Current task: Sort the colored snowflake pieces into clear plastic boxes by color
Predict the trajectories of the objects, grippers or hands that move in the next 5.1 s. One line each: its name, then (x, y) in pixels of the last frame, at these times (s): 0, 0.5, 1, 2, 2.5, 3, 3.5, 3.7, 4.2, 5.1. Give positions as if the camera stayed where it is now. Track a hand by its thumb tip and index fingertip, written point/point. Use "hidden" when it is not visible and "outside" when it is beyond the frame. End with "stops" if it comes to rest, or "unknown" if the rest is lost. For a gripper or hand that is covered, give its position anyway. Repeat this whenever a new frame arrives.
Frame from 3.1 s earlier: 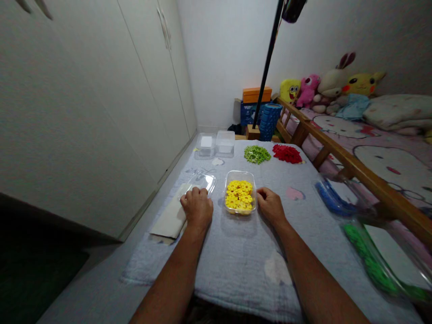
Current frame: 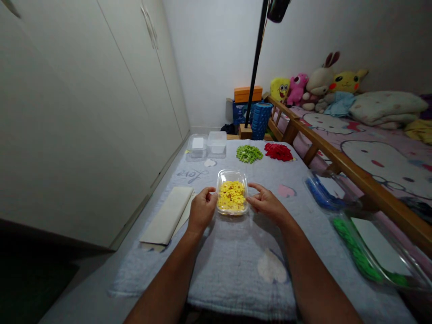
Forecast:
left hand: (217, 194)/(218, 192) (217, 193)/(217, 191) (217, 194)/(216, 193) (223, 200)/(218, 193) stops
right hand: (246, 199)/(245, 187) (244, 198)/(246, 186) (243, 203)/(245, 186) (243, 204)/(246, 186) (238, 206)/(247, 189) (239, 205)/(247, 190) (239, 205)/(247, 190) (239, 206)/(247, 190) (240, 204)/(247, 189) (246, 198)/(248, 188)

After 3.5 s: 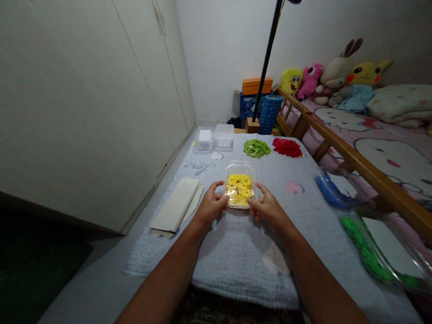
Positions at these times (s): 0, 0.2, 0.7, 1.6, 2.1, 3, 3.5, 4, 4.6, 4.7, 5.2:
clear plastic box of yellow pieces: (240, 188) (240, 188) (240, 189) (241, 188) (241, 187) (241, 188) (251, 188) (247, 186) (243, 170) (240, 167) (242, 166)
clear plastic lid: (240, 183) (241, 181) (240, 184) (241, 183) (241, 184) (241, 184) (251, 185) (247, 182) (243, 167) (241, 164) (242, 162)
left hand: (232, 195)/(226, 185) (231, 196)/(226, 184) (231, 196)/(225, 183) (231, 194)/(226, 183) (230, 190)/(225, 183) (233, 188)/(226, 183) (238, 193)/(233, 186) (238, 195)/(234, 187) (231, 177)/(227, 175) (230, 168)/(227, 168) (233, 172)/(227, 165)
right hand: (246, 199)/(254, 184) (246, 200)/(254, 184) (247, 198)/(254, 183) (253, 192)/(255, 183) (255, 188)/(252, 184) (255, 187)/(254, 182) (271, 184)/(272, 181) (242, 202)/(251, 183) (234, 179)/(244, 169) (234, 171)/(241, 164) (271, 163)/(276, 158)

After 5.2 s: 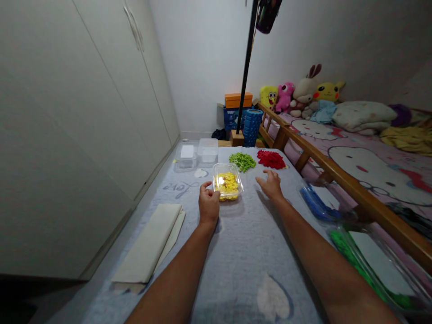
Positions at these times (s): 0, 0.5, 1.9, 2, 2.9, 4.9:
clear plastic box of yellow pieces: (227, 184) (212, 177) stops
clear plastic lid: (227, 180) (212, 173) stops
pile of red snowflake pieces: (271, 159) (268, 157) (264, 173) (263, 178) hidden (258, 194)
left hand: (218, 192)/(212, 183) (203, 184)/(200, 180) stops
right hand: (257, 177)/(262, 172) (263, 163)/(277, 154) (262, 180)/(262, 174) (260, 184)/(259, 177) unknown

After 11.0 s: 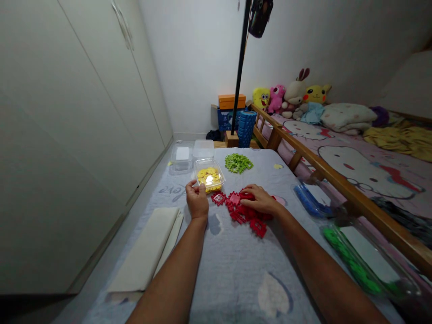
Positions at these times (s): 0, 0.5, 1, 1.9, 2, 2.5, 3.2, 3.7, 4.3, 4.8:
clear plastic box of yellow pieces: (209, 178) (209, 178) (209, 178) (208, 176) (210, 178) (252, 167) (274, 169) (273, 168) (285, 168) (288, 168)
clear plastic lid: (209, 174) (208, 175) (209, 174) (207, 172) (210, 174) (253, 163) (275, 165) (275, 163) (288, 164) (290, 164)
left hand: (202, 184)/(196, 182) (202, 184)/(197, 181) (198, 186)/(195, 184) (213, 193)/(215, 193) (208, 191)/(208, 190) (221, 197)/(219, 190) (229, 202)/(228, 194) stops
right hand: (241, 201)/(240, 195) (235, 199)/(232, 193) (252, 197)/(250, 194) (221, 180)/(223, 177) (222, 182)/(224, 178) (265, 173)/(267, 169) (283, 169)/(286, 168) (269, 171)/(271, 169) (286, 172)/(285, 169) (289, 172)/(289, 170)

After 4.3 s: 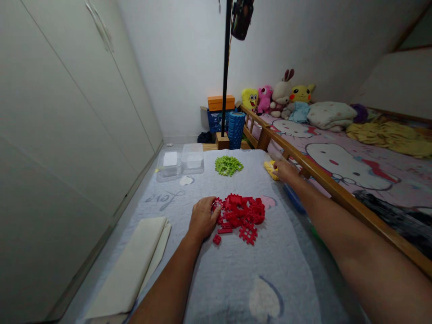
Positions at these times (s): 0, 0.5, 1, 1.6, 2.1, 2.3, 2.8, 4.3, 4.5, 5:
empty clear plastic box: (192, 158) (192, 158) (192, 158) (192, 158) (192, 158) (192, 158) (192, 158) (196, 168) (197, 180) (196, 198)
left hand: (219, 207)/(219, 200) (219, 207)/(219, 201) (219, 207)/(219, 201) (220, 206)/(219, 201) (223, 209)/(223, 200) (219, 205)/(218, 196) (202, 185)/(200, 184) (197, 169)/(194, 166) (197, 182)/(194, 178) (203, 218)/(201, 214)
right hand: (274, 172)/(274, 169) (278, 172)/(278, 170) (278, 171)/(278, 171) (266, 174)/(267, 169) (248, 196)/(246, 196) (248, 196)/(246, 196) (257, 190)/(254, 192) (254, 194)/(253, 193) stops

